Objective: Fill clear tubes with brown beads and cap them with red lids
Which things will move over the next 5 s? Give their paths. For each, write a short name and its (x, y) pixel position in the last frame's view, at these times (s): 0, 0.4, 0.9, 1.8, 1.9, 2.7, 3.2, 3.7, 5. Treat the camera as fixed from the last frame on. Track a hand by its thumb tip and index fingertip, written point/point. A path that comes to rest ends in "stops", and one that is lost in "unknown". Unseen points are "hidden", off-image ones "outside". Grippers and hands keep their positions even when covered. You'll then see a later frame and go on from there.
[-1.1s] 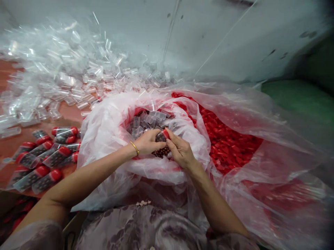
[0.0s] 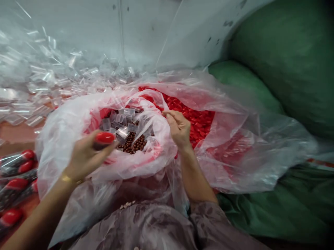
clear tube of brown beads: hidden hidden hidden (134, 125) (131, 125) (132, 129) (133, 127) (131, 125) (133, 138)
red lid: hidden hidden (155, 120) (153, 118) (152, 118) (142, 125) (138, 121) (135, 121) (134, 138)
left hand: (123, 144)/(118, 142) (44, 158)/(42, 145) (120, 134)/(123, 134) (136, 130)/(136, 129) (137, 130)/(136, 125) (136, 138)/(135, 135) (140, 134)/(137, 132) (139, 129)/(135, 129) (135, 143)/(132, 139)
right hand: (171, 115)/(161, 112) (181, 134)/(181, 134) (155, 121)/(155, 120) (155, 119)/(152, 120) (154, 119)/(152, 119) (133, 131)/(138, 130) (140, 124)/(138, 124) (141, 128)/(133, 117) (129, 116)/(123, 108)

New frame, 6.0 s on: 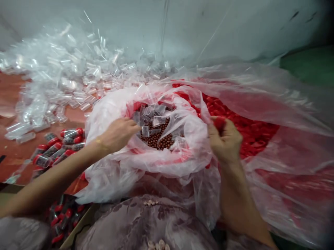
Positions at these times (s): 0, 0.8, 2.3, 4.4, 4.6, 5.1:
red lid: (219, 124) (185, 122) (183, 119) hidden (169, 119) (168, 122)
left hand: (132, 131)/(135, 132) (159, 139)/(161, 138) unknown
right hand: (210, 125)/(211, 121) (179, 124)/(178, 121) (184, 122)/(178, 120) unknown

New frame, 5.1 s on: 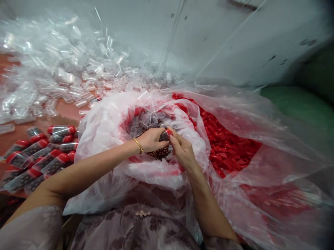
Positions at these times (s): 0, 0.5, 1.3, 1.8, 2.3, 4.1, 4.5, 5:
clear tube of brown beads: (164, 136) (166, 142) (165, 141) hidden hidden hidden hidden hidden
red lid: (169, 132) (179, 144) (171, 139) hidden hidden hidden hidden hidden
clear tube of brown beads: hidden hidden hidden hidden hidden (163, 134) (164, 141) (164, 142)
red lid: hidden hidden hidden hidden hidden (183, 132) (179, 142) (177, 143)
left hand: (167, 143)/(166, 139) (171, 151)/(167, 148) (168, 146)/(166, 142) unknown
right hand: (170, 136)/(165, 127) (193, 125)/(174, 122) (203, 121)/(176, 109) (211, 155)/(208, 152) unknown

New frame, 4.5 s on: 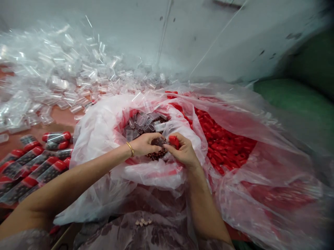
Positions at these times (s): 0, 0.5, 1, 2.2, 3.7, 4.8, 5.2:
red lid: (174, 141) (172, 143) (176, 134) (163, 136) (160, 131) hidden hidden
left hand: (162, 151)/(165, 145) (166, 153)/(163, 147) (167, 149)/(164, 143) (165, 147)/(162, 145) (163, 138)/(158, 141) unknown
right hand: (164, 145)/(168, 144) (163, 146)/(166, 145) (171, 136)/(165, 133) (165, 140)/(157, 131) (151, 143)/(159, 127) (215, 155)/(215, 150) (224, 148)/(225, 144)

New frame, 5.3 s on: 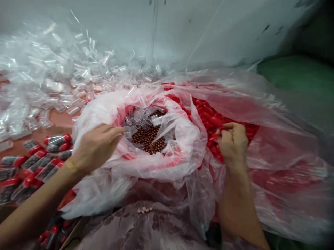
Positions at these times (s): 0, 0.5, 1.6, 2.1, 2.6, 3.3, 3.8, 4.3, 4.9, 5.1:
clear tube of brown beads: hidden hidden (156, 126) (154, 118) (158, 132) (156, 131) (158, 133) (161, 132) (159, 132) (157, 132)
red lid: (219, 132) (173, 119) (170, 120) (178, 119) (171, 129) (173, 131) (166, 119) (161, 121) (161, 120) (157, 122)
left hand: (119, 137)/(124, 133) (152, 118)/(151, 120) (156, 132)/(154, 131) (162, 127)/(159, 119) (164, 140)/(163, 138) (162, 138)/(160, 136) (163, 139)/(161, 137) (164, 138)/(166, 130) (164, 136)/(164, 134) (162, 136)/(161, 134)
right hand: (221, 131)/(221, 125) (173, 125)/(170, 125) (172, 126)/(167, 127) (181, 121)/(173, 122) (162, 137)/(162, 128) (163, 136)/(168, 132) (166, 128)/(163, 121) (167, 128)/(162, 119) (165, 130)/(162, 120) (162, 133)/(158, 121)

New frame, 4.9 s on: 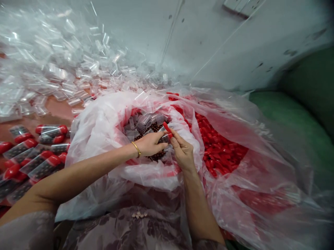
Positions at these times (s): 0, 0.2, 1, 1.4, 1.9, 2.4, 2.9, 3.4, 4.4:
clear tube of brown beads: (164, 140) (162, 139) (162, 131) (163, 133) hidden hidden hidden hidden hidden
red lid: hidden hidden hidden hidden hidden (221, 150) (193, 140) (181, 136) (167, 137)
left hand: (168, 145)/(167, 142) (166, 144)/(164, 141) (168, 132)/(163, 135) (168, 135)/(164, 133) unknown
right hand: (171, 139)/(168, 128) (168, 141)/(164, 129) (152, 144)/(168, 121) (157, 139)/(167, 122) (210, 144)/(207, 136) (218, 150)/(218, 146) (194, 137)/(193, 138) (183, 137)/(186, 138) (171, 139)/(167, 134)

